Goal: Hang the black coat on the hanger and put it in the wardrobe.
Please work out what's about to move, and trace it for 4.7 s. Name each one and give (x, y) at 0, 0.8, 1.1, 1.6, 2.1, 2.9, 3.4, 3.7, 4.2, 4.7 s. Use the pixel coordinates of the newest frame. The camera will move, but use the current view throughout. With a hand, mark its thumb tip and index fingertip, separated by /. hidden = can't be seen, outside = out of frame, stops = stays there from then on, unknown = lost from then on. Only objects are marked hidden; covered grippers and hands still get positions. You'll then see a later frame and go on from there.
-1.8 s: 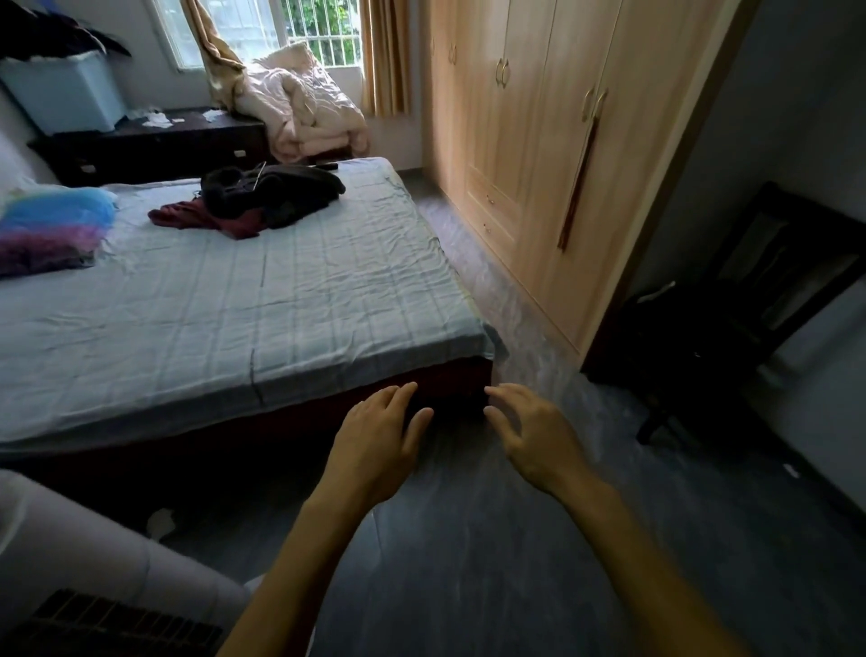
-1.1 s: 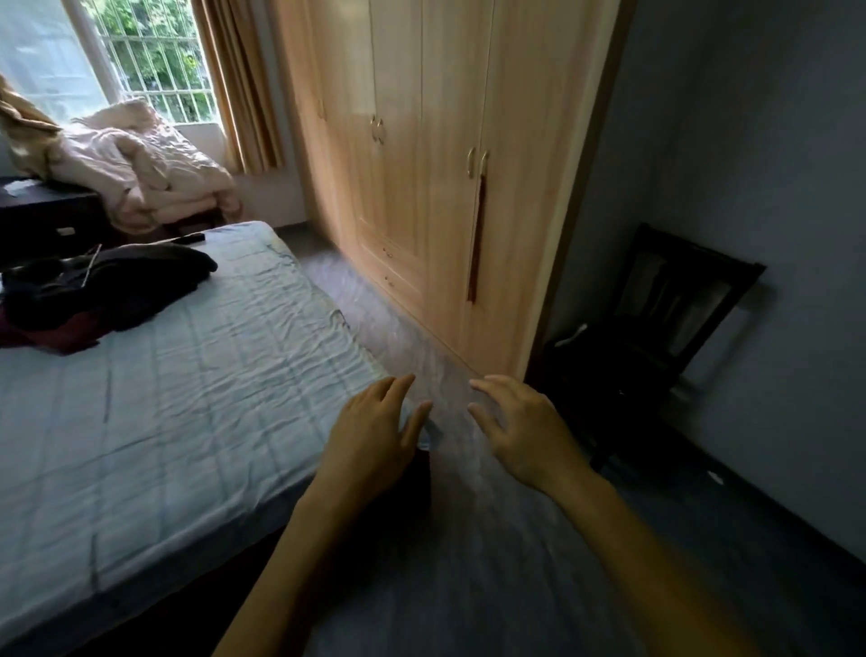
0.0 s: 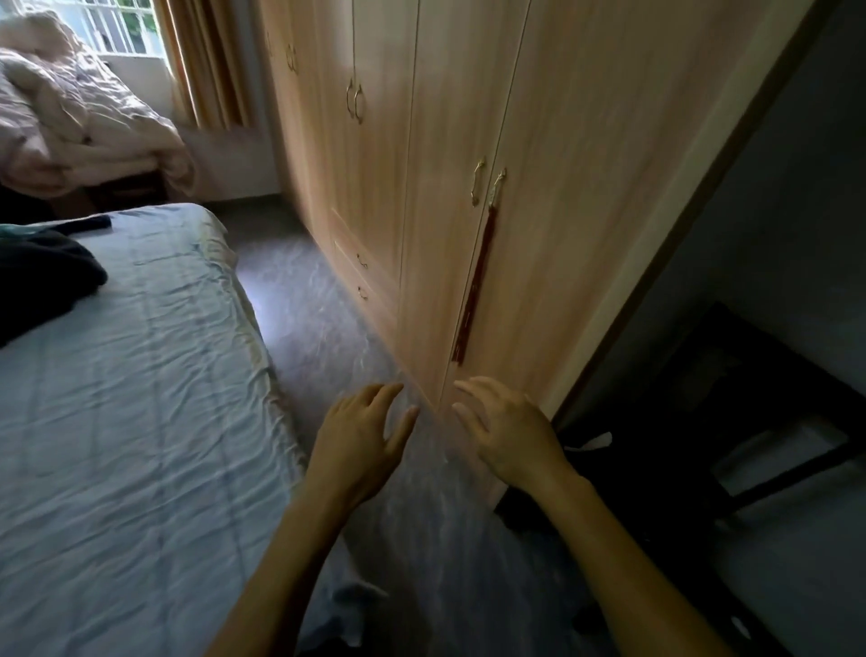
left hand: (417, 406)/(403, 379) (392, 239)/(374, 249) (335, 213)/(322, 226) (229, 161)/(220, 175) (177, 145)/(164, 153) (89, 140)/(75, 147) (28, 142)/(11, 151) outside outside outside
right hand: (456, 401)/(455, 378) (416, 240)/(411, 240) (358, 217)/(352, 215) (252, 163)/(247, 162) (201, 141)/(193, 143) (104, 127)/(96, 133) (38, 138)/(27, 145) (3, 152)/outside outside outside

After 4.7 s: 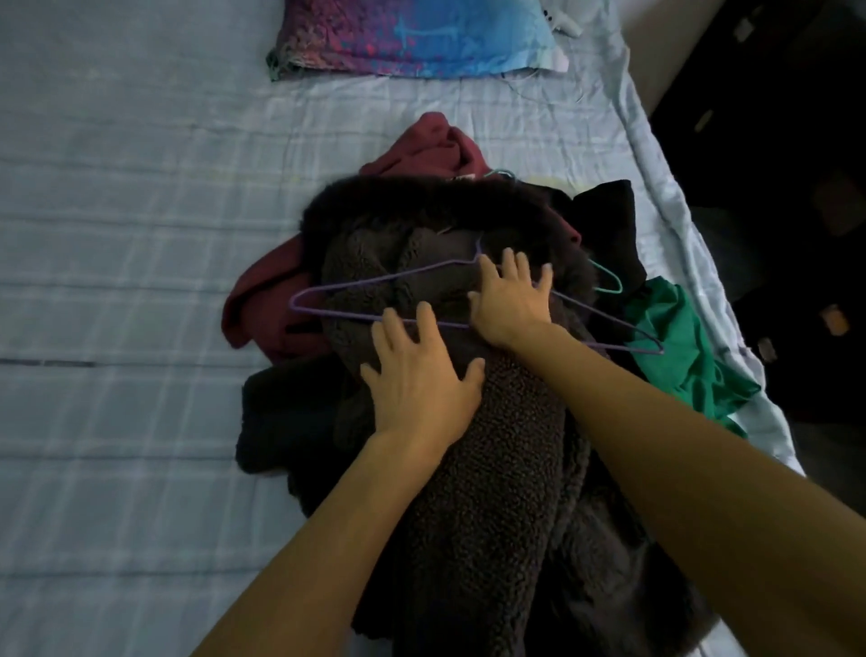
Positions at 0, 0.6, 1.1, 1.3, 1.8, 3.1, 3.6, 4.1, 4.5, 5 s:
black coat with fur collar: (474, 440) (474, 440) (474, 440) (474, 440) (474, 471) hidden hidden hidden hidden hidden
purple wire hanger: (476, 295) (449, 342) (463, 371) (527, 336) (648, 325) hidden hidden hidden hidden hidden
left hand: (476, 356)/(420, 297) (432, 436)/(444, 429) (328, 467)/(318, 491) (383, 372)/(330, 338) (458, 345)/(445, 239) unknown
right hand: (472, 291)/(488, 253) (512, 311)/(508, 307) (540, 349)/(533, 361) (612, 354)/(596, 358) (696, 377)/(682, 376) unknown

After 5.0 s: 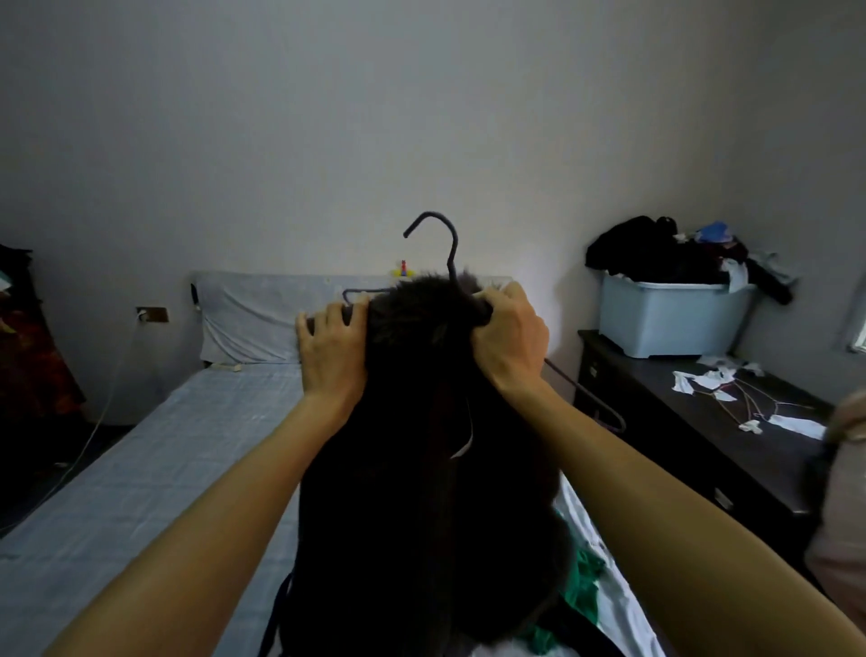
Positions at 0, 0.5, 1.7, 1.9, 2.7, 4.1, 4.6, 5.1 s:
black coat with fur collar: (426, 474) (448, 543) (478, 590) (471, 582) (494, 557) (416, 592) (412, 542) (434, 486)
purple wire hanger: (460, 332) (473, 422) (570, 520) (557, 523) (520, 480) (485, 453) (400, 401) (427, 368)
left hand: (353, 342)/(357, 297) (389, 369)/(397, 344) (406, 380)/(413, 371) (398, 369)/(401, 364) (481, 394)/(491, 369) (443, 432)/(449, 408) (365, 382)/(374, 362) (380, 370)/(390, 358)
right hand: (475, 312)/(467, 303) (473, 415)/(468, 397) (615, 488)/(580, 486) (610, 499)/(573, 499) (524, 430)/(510, 464) (471, 531)/(506, 501) (571, 425)/(560, 416) (548, 333)/(553, 341)

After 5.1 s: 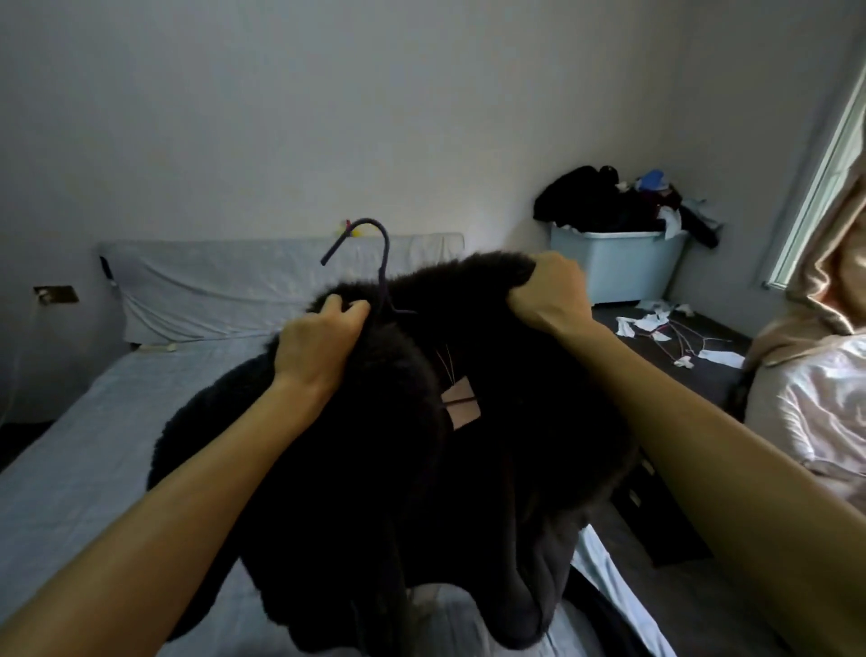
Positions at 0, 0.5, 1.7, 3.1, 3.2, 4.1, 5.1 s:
black coat with fur collar: (406, 461) (413, 428) (411, 487) (488, 400) (484, 405) (580, 453) outside
purple wire hanger: (386, 332) (389, 285) (375, 338) (457, 213) (447, 218) (590, 274) outside
left hand: (333, 338)/(343, 324) (350, 288)/(344, 257) (332, 335)/(353, 303) (388, 240)/(329, 188) (407, 260)/(366, 222) (553, 308)/(508, 257) outside
right hand: (514, 284)/(519, 293) (488, 300)/(487, 259) (592, 354)/(567, 353) (571, 240)/(552, 238) (562, 243)/(542, 245) (661, 319)/(678, 323) unknown

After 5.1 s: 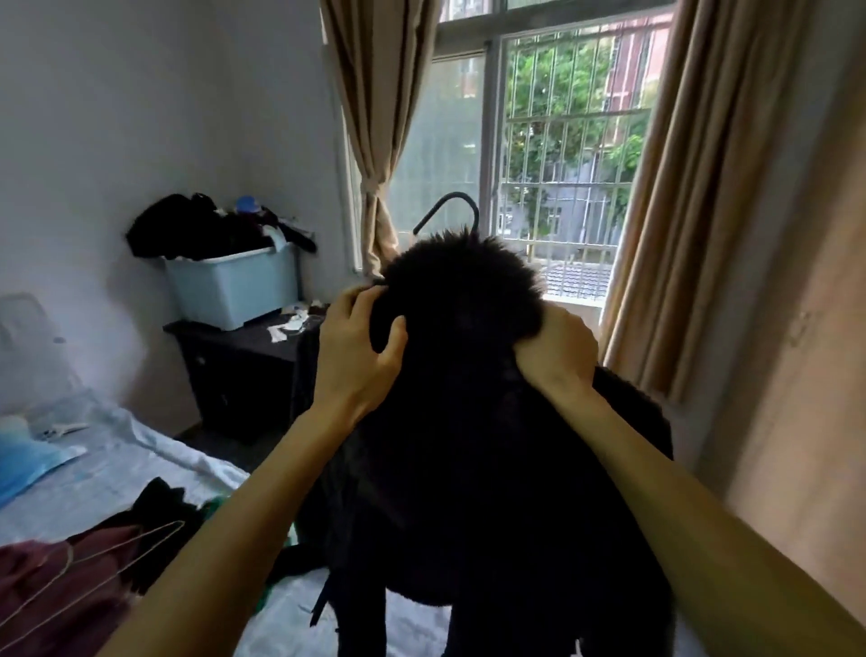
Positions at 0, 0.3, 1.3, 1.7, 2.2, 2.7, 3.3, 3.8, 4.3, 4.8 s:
black coat with fur collar: (474, 461) (601, 467) (837, 477) (795, 459) (811, 451) (762, 424) (673, 399) (624, 367) (600, 328) (617, 313)
purple wire hanger: (471, 298) (618, 304) outside outside outside (853, 409) (769, 374) (700, 335) (667, 284) (686, 261)
wooden wardrobe door with brass handle: (828, 366) (828, 366) (828, 366) (828, 366) (828, 366) (837, 291) (752, 268) (718, 260) (716, 259) (777, 215)
left hand: (401, 317)/(385, 291) (534, 323)/(519, 294) (776, 367)/(771, 354) (762, 344)/(767, 346) (856, 372)/(848, 377) outside (784, 359)/(776, 366) (706, 340)/(708, 319) (655, 298)/(661, 281) (688, 256)/(704, 255)
right hand: (522, 327)/(520, 330) (672, 346)/(665, 345) outside outside outside (796, 440)/(781, 432) (719, 399)/(710, 402) (669, 364)/(655, 364) (645, 312)/(627, 313) (661, 293)/(640, 297)

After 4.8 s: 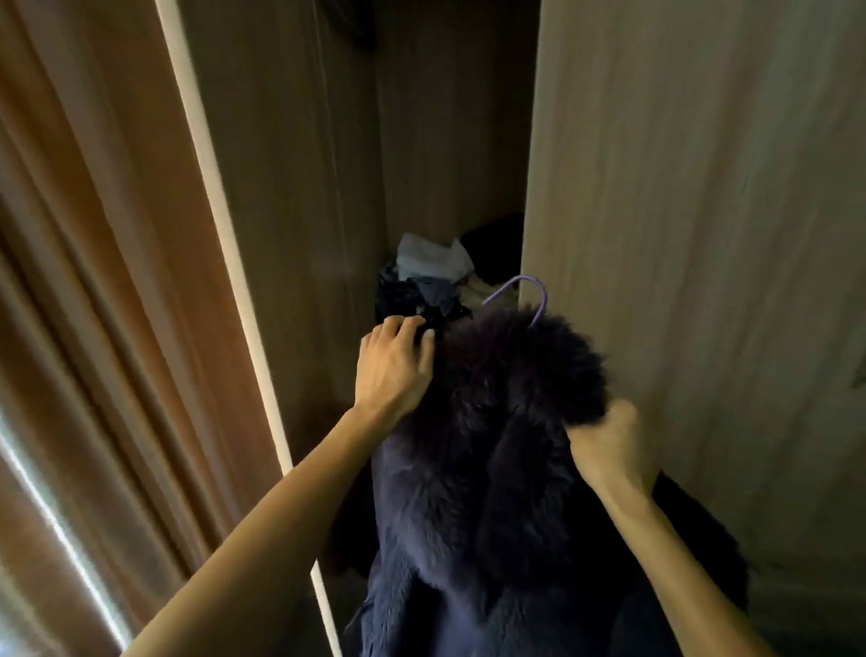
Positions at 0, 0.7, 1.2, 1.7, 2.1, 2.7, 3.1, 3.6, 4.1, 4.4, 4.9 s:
black coat with fur collar: (514, 508) (563, 362) (545, 320) (550, 346) (601, 388) outside outside (733, 295) (584, 137) (586, 81) (611, 45)
purple wire hanger: (530, 332) (568, 251) (563, 241) (585, 259) (650, 285) outside outside (778, 79) outside outside outside
wooden wardrobe door with brass handle: (663, 257) (663, 257) (619, 192) (618, 192) (657, 189) outside outside stops
left hand: (429, 331)/(421, 318) (527, 194)/(508, 186) (555, 177)/(520, 157) (567, 191)/(529, 161) (627, 203)/(589, 153) outside outside/(846, 128) (641, 98)/(632, 112) outside outside outside
right hand: (562, 401)/(577, 435) (597, 307)/(605, 323) (591, 295)/(595, 303) (607, 318)/(613, 324) (677, 365)/(689, 383) outside outside (835, 172)/(831, 198) outside/(668, 11) outside outside

